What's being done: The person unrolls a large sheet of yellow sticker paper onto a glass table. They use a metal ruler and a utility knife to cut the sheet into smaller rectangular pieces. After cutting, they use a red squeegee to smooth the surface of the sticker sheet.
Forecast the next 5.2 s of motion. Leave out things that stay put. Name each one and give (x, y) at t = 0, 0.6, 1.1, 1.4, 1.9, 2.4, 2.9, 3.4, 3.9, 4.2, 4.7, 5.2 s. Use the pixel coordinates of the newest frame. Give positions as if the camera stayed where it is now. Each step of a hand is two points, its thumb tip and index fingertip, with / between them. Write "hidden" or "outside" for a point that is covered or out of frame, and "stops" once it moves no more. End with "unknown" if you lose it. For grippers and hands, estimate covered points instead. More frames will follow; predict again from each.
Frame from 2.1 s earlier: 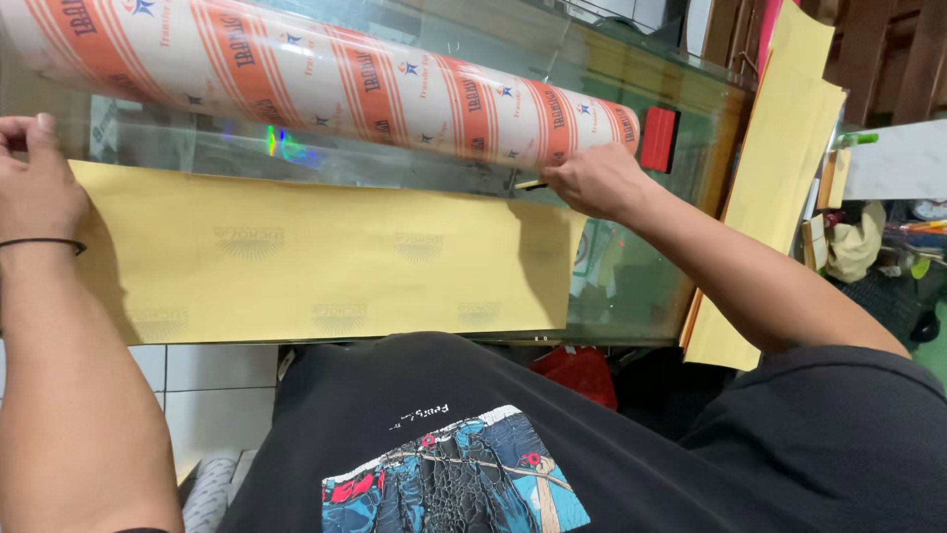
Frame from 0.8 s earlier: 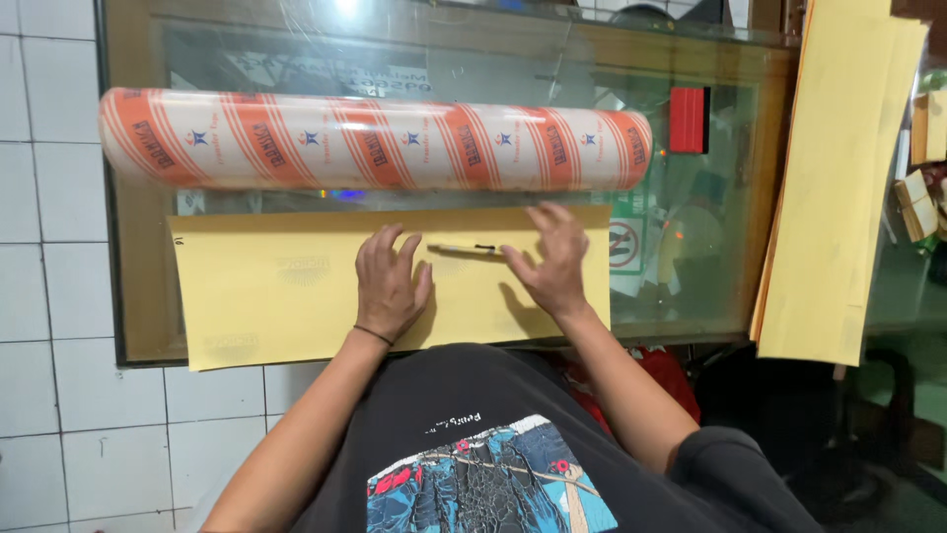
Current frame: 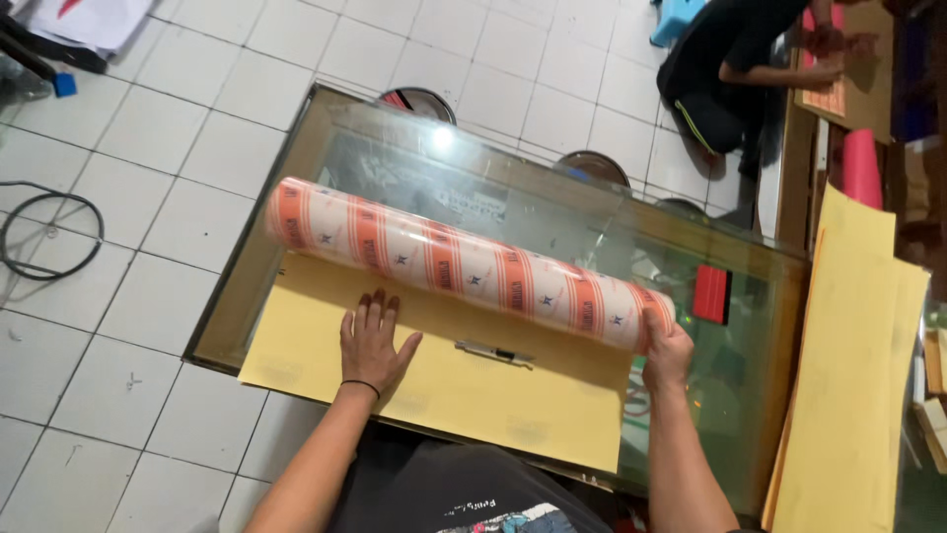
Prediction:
orange and white transfer tape roll: (466, 266) (329, 138) (232, 154) (259, 182) (262, 202) (242, 185) (255, 191) stops
slim utility knife: (494, 354) (494, 354) (494, 354) hidden hidden hidden (493, 353) (537, 339) (565, 318) (600, 240) (596, 205) (478, 207)
long yellow sticker sheet: (441, 363) (441, 363) (441, 363) (441, 363) (441, 363) (441, 363) (441, 363) (441, 363) (450, 359) (468, 275) (472, 242) (474, 242)
long yellow sticker sheet: hidden hidden hidden hidden hidden hidden hidden hidden hidden (444, 394) (446, 360) (415, 356)
left hand: (420, 334)/(395, 301) (392, 324)/(373, 282) (369, 323)/(348, 280) (334, 296)/(332, 274) unknown
right hand: (644, 307)/(644, 321) (482, 101)/(496, 132) (203, 131)/(227, 131) (260, 183)/(265, 186) (251, 213)/(257, 214) (228, 218)/(233, 215) (455, 356)/(462, 325) (550, 352)/(555, 344) (584, 337)/(581, 337) (610, 259)/(611, 259) (599, 220)/(606, 217) (475, 231)/(469, 229)

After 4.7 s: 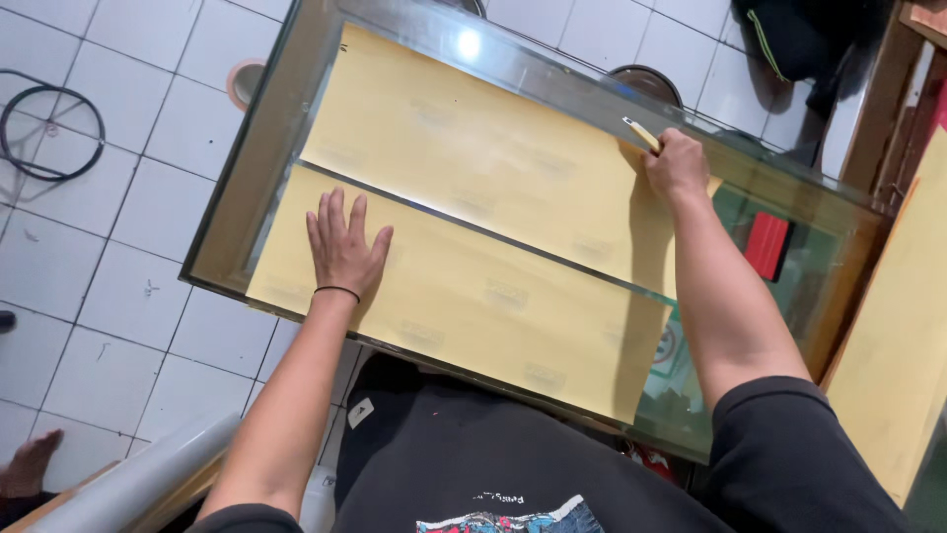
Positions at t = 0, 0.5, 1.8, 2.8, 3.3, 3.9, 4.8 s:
slim utility knife: (644, 135) (486, 121) (311, 165) (364, 192) (440, 221) (520, 259) (606, 288)
long yellow sticker sheet: (496, 170) (499, 171) (478, 161) (466, 162) (475, 162) (482, 176) (483, 176)
long yellow sticker sheet: (459, 303) (436, 301) stops
left hand: (391, 228)/(362, 201) (342, 189)/(310, 180) (306, 177)/(311, 179) (316, 155)/(313, 165) (311, 150)/(308, 162) (306, 152)/(302, 164) (295, 160)/(290, 149)
right hand: (646, 153)/(654, 150) (502, 159)/(494, 155) (344, 182)/(357, 192) (400, 203)/(418, 211) (474, 230)/(487, 239) (545, 271)/(552, 276) (623, 300)/(624, 300)

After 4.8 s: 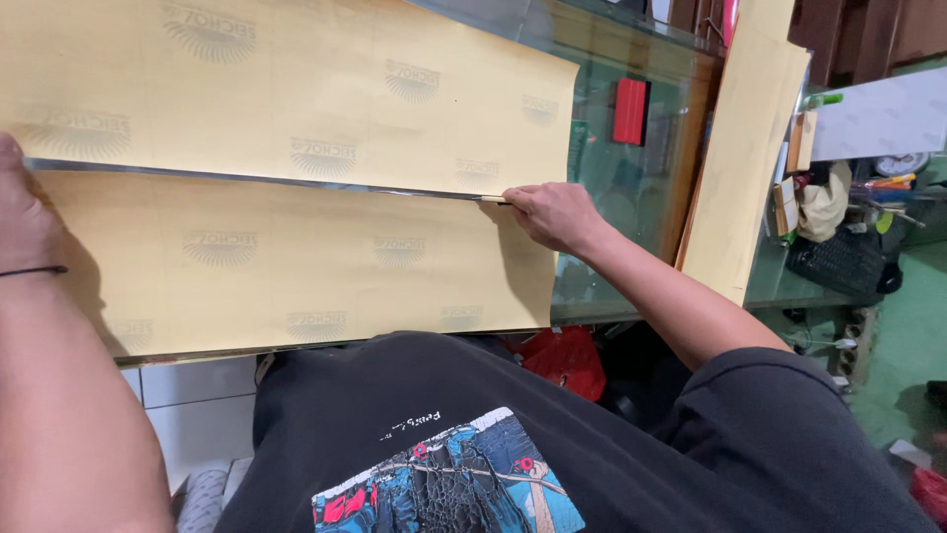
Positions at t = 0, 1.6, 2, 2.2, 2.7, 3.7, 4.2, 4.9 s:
slim utility knife: (496, 200) (572, 142) (574, 138) (574, 143) (563, 137) (563, 201) (574, 201) (559, 120)
long yellow sticker sheet: (311, 96) (315, 91) (323, 84) (324, 84) (329, 83) (365, 82) (365, 82) (389, 69)
left hand: outside outside outside/(20, 147) outside/(20, 151) (268, 200)/(266, 171) (490, 228)/(489, 175) stops
right hand: (513, 204)/(513, 202) (547, 163)/(559, 174) (558, 162)/(563, 166) (558, 162)/(563, 164) (550, 158)/(556, 164) (576, 205)/(575, 201) (585, 206)/(583, 203) (539, 132)/(544, 152)

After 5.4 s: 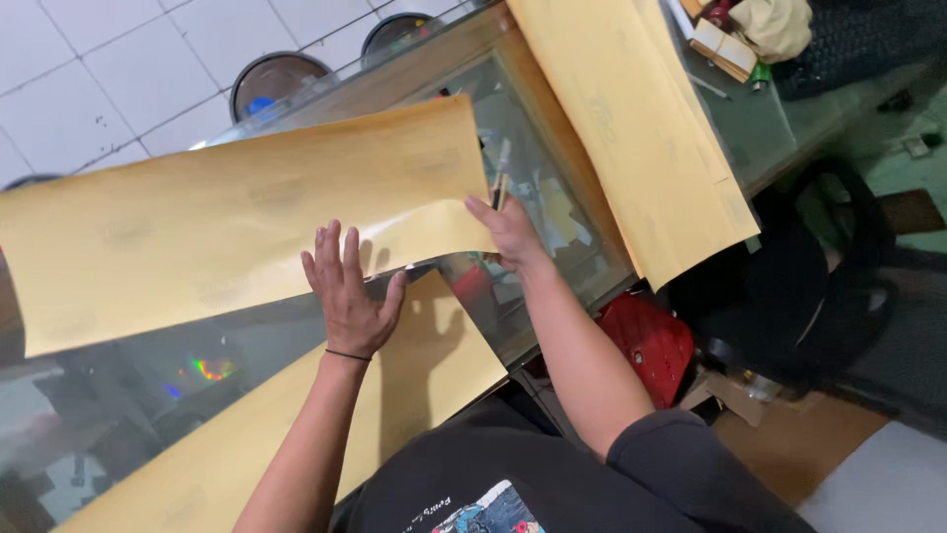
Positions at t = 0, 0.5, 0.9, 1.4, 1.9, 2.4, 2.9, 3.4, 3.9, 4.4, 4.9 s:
slim utility knife: (500, 178) (668, 249) (734, 254) (284, 373) (265, 299) (186, 225) (152, 369) (73, 465) (75, 466) (102, 449) (173, 403)
long yellow sticker sheet: (259, 230) (651, 74) (650, 129) (531, 127) stops
long yellow sticker sheet: (281, 444) (281, 444) (281, 444) (281, 444) (260, 393) (194, 291) (186, 298) stops
long yellow sticker sheet: hidden hidden hidden hidden (335, 462) (296, 409) (283, 429) stops
left hand: (403, 274)/(354, 229) (576, 196)/(569, 143) (391, 358)/(367, 323) (312, 389)/(273, 376) (285, 452)/(242, 440) (215, 412)/(159, 397) (110, 444)/(52, 460) (68, 492)/(34, 506) (61, 495)/(29, 508) (59, 498)/(25, 496) (74, 466)/(34, 489)
right hand: (465, 195)/(462, 197) (671, 220)/(670, 221) (705, 233)/(731, 248) (319, 371)/(292, 352) (283, 313)/(297, 307) (210, 231)/(193, 221) (176, 372)/(172, 362) (90, 459)/(98, 448) (94, 458)/(104, 447) (131, 437)/(136, 429) (203, 391)/(203, 387)

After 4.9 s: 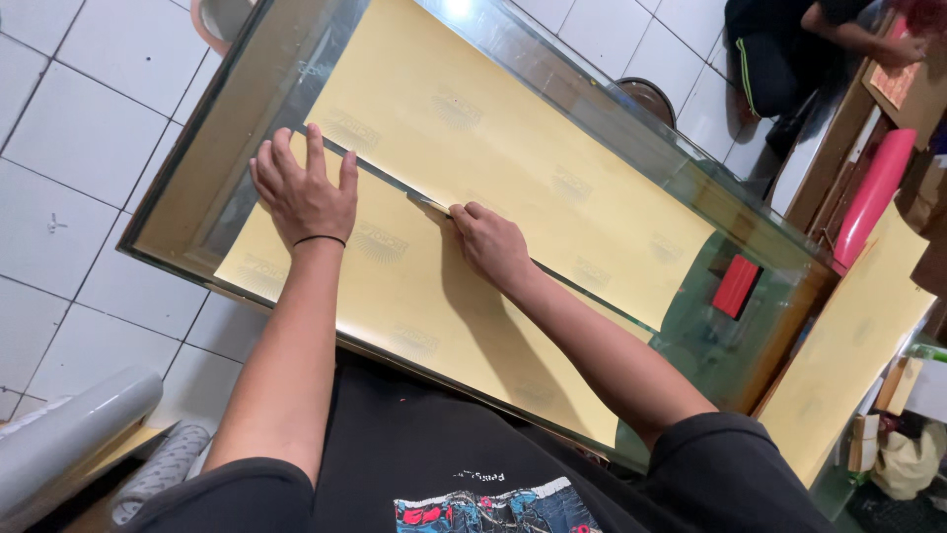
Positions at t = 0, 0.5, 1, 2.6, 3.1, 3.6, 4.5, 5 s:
slim utility knife: (434, 204) (499, 240) (552, 271) (681, 351) (677, 294) (720, 266) (688, 312) (674, 418)
long yellow sticker sheet: (511, 155) (511, 155) (511, 155) (511, 155) (511, 175) (528, 173) (535, 153) (633, 187)
left hand: (349, 154)/(312, 130) (352, 152)/(316, 128) (353, 151)/(321, 132) (284, 211)/(297, 136) (346, 163)/(318, 144) (344, 163)/(312, 141) (445, 163)/(396, 142) (530, 164)/(524, 140)
right hand: (460, 226)/(457, 221) (521, 255)/(518, 248) (572, 288)/(570, 278) (693, 366)/(693, 355) (659, 300)/(658, 311) (688, 270)/(684, 271) (654, 311)/(654, 306) (658, 397)/(660, 397)

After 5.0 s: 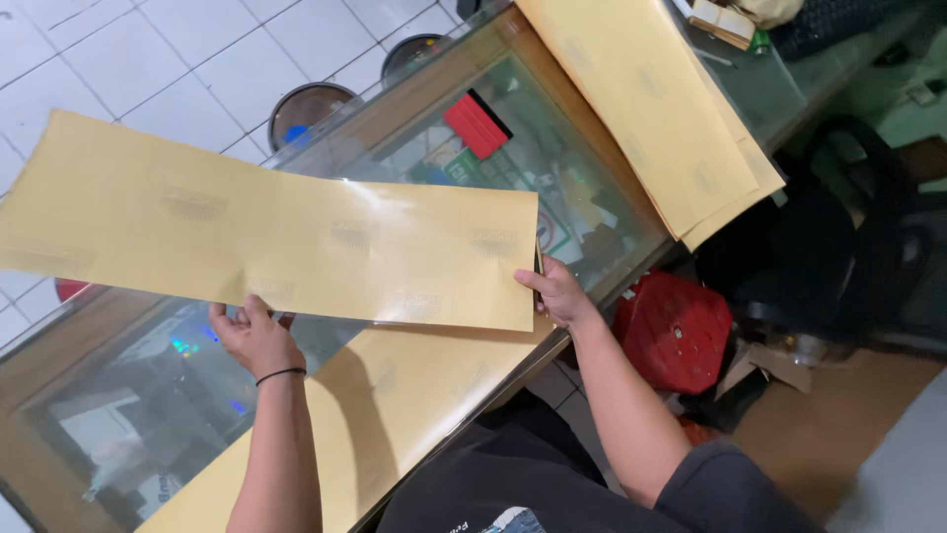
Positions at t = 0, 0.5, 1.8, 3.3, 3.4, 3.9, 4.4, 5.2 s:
slim utility knife: (540, 264) (679, 267) hidden (125, 263) (124, 263) (123, 263) (158, 267) (277, 272)
long yellow sticker sheet: (281, 237) (501, 110) (664, 196) stops
long yellow sticker sheet: (355, 429) (355, 429) (365, 397) (325, 194) stops
left hand: (250, 303)/(225, 302) (414, 140)/(390, 127) (368, 421)/(313, 406) (143, 293)/(84, 276) (136, 288)/(75, 276) (135, 286)/(69, 272) (127, 288)/(67, 275) (129, 292)/(95, 272)
right hand: (512, 272)/(517, 267) (646, 258)/(651, 245) (522, 268)/(520, 276) (156, 274)/(157, 261) (150, 272)/(155, 265) (149, 268)/(155, 262) (195, 269)/(194, 266) (310, 274)/(302, 271)

